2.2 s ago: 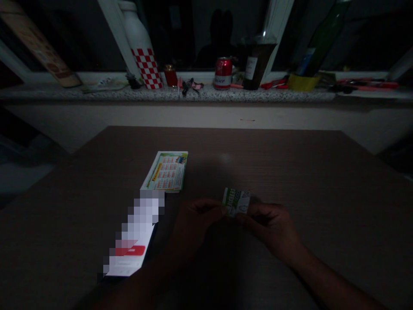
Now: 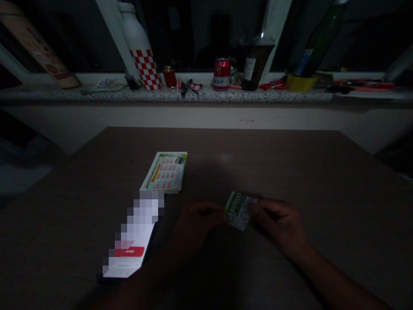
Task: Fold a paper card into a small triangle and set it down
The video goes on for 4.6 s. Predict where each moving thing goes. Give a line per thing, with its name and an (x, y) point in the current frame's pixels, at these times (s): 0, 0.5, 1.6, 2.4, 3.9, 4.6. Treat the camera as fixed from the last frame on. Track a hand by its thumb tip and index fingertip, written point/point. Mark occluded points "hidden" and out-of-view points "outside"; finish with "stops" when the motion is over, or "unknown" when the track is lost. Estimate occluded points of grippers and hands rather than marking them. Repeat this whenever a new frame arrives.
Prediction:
left hand: (230, 214)/(230, 217) (230, 217)/(231, 221) (217, 202)/(219, 199) (235, 221)/(233, 225) (217, 204)/(215, 206) (229, 215)/(231, 212)
right hand: (248, 207)/(249, 221) (253, 204)/(256, 223) (255, 219)/(251, 215) (246, 226)/(242, 224) (255, 222)/(250, 220) (255, 221)/(252, 220)

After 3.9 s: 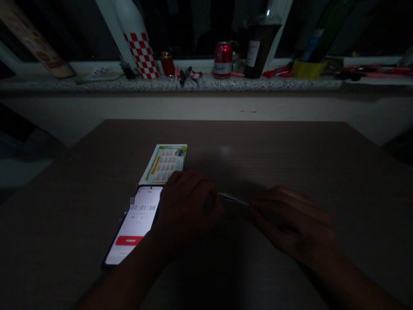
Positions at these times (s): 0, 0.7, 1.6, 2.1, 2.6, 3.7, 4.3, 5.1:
folded green and white paper card: (234, 200) (239, 202) (241, 211) (245, 214) (242, 205) (244, 215) stops
left hand: (216, 194)/(214, 196) (229, 206)/(231, 202) (238, 222)/(236, 226) (237, 222)/(240, 224) (226, 210)/(229, 209) (241, 225)/(235, 235) (238, 223)/(231, 233) (236, 220)/(232, 223)
right hand: (256, 212)/(250, 210) (256, 211)/(253, 210) (246, 220)/(249, 221) (251, 219)/(255, 223) (263, 209)/(261, 205) (254, 212)/(255, 216) (255, 217)/(252, 208) (251, 216)/(252, 216)

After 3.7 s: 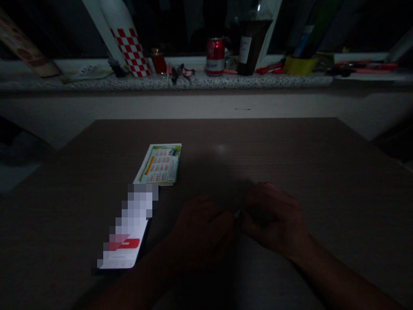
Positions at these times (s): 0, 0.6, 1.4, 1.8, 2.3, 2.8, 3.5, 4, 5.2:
folded green and white paper card: (237, 214) (236, 211) (237, 212) (240, 211) (237, 207) (238, 198) (223, 193) (229, 201) (240, 204)
left hand: (233, 224)/(228, 234) (231, 222)/(224, 232) (229, 218)/(225, 222) (231, 223)/(226, 231) (224, 219)/(222, 225) (228, 209)/(221, 227) (218, 203)/(209, 227) (218, 201)/(210, 209) (225, 216)/(225, 224)
right hand: (247, 210)/(247, 214) (248, 215)/(244, 207) (244, 214)/(244, 214) (241, 213)/(243, 214) (256, 194)/(256, 199) (237, 207)/(238, 196) (252, 195)/(255, 178) (244, 208)/(240, 207) (258, 196)/(260, 199)

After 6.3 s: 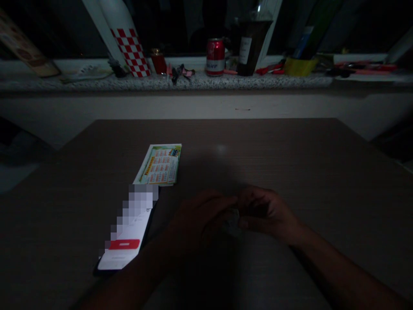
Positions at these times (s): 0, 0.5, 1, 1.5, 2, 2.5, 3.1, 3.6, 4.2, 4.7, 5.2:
folded green and white paper card: (232, 220) (232, 199) (229, 207) (229, 208) (230, 208) (229, 207) (229, 206) (229, 205) (231, 208) (229, 205) (226, 206)
left hand: (228, 215)/(238, 203) (227, 220)/(232, 219) (226, 228)/(229, 229) (218, 227)/(229, 226) (224, 224)/(227, 226) (224, 209)/(220, 212) (224, 208)/(220, 211) (222, 208)/(220, 210) (223, 207)/(220, 210) (228, 212)/(220, 211) (207, 210)/(211, 209)
right hand: (238, 226)/(242, 212) (240, 210)/(239, 214) (240, 220)/(235, 219) (238, 216)/(232, 212) (242, 218)/(237, 212) (241, 218)/(236, 213) (240, 217)/(238, 219) (238, 217)/(237, 218) (239, 217)/(226, 204) (239, 218)/(224, 205) (237, 218)/(227, 207)

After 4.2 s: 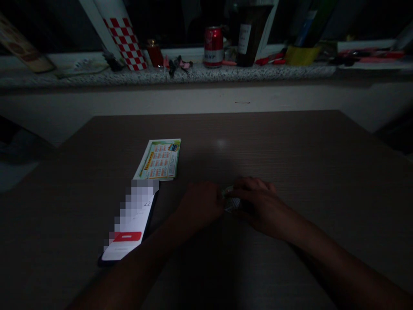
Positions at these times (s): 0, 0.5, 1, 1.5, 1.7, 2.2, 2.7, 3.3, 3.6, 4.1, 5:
folded green and white paper card: (230, 201) (228, 198) (225, 199) (225, 200) (225, 199) (230, 201) (233, 200) (238, 197) (240, 196) (232, 205) (235, 212)
left hand: (223, 200)/(219, 203) (227, 205)/(219, 204) (207, 203)/(210, 202) (219, 212)/(221, 204) (221, 208)/(225, 202) (227, 205)/(225, 208) (229, 210)/(228, 212) (232, 207)/(228, 211) (206, 190)/(206, 192) (222, 203)/(222, 207) (224, 221)/(237, 203)
right hand: (238, 209)/(225, 197) (238, 210)/(223, 198) (236, 211)/(226, 200) (238, 213)/(224, 200) (234, 209)/(226, 206) (239, 207)/(234, 206) (239, 213)/(233, 214) (242, 211)/(238, 216) (257, 201)/(256, 201) (242, 211)/(239, 212) (231, 195)/(229, 196)

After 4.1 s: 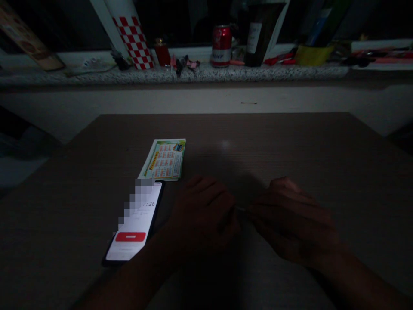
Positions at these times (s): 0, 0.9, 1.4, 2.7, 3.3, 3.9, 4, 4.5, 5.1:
folded green and white paper card: (241, 209) (243, 216) (238, 213) (243, 206) (239, 201) (242, 194) (241, 195) (246, 191) (238, 186)
left hand: (231, 207)/(230, 211) (231, 225)/(245, 207) (231, 229)/(236, 215) (232, 206)/(233, 211) (228, 199)/(231, 197) (232, 207)/(231, 212) (231, 207)/(230, 214) (236, 202)/(230, 210) (230, 202)/(225, 210)
right hand: (252, 216)/(250, 218) (238, 198)/(235, 199) (242, 214)/(237, 208) (244, 202)/(242, 204) (249, 196)/(250, 175) (249, 193)/(261, 167) (251, 192)/(265, 164) (242, 202)/(249, 169) (257, 185)/(260, 164)

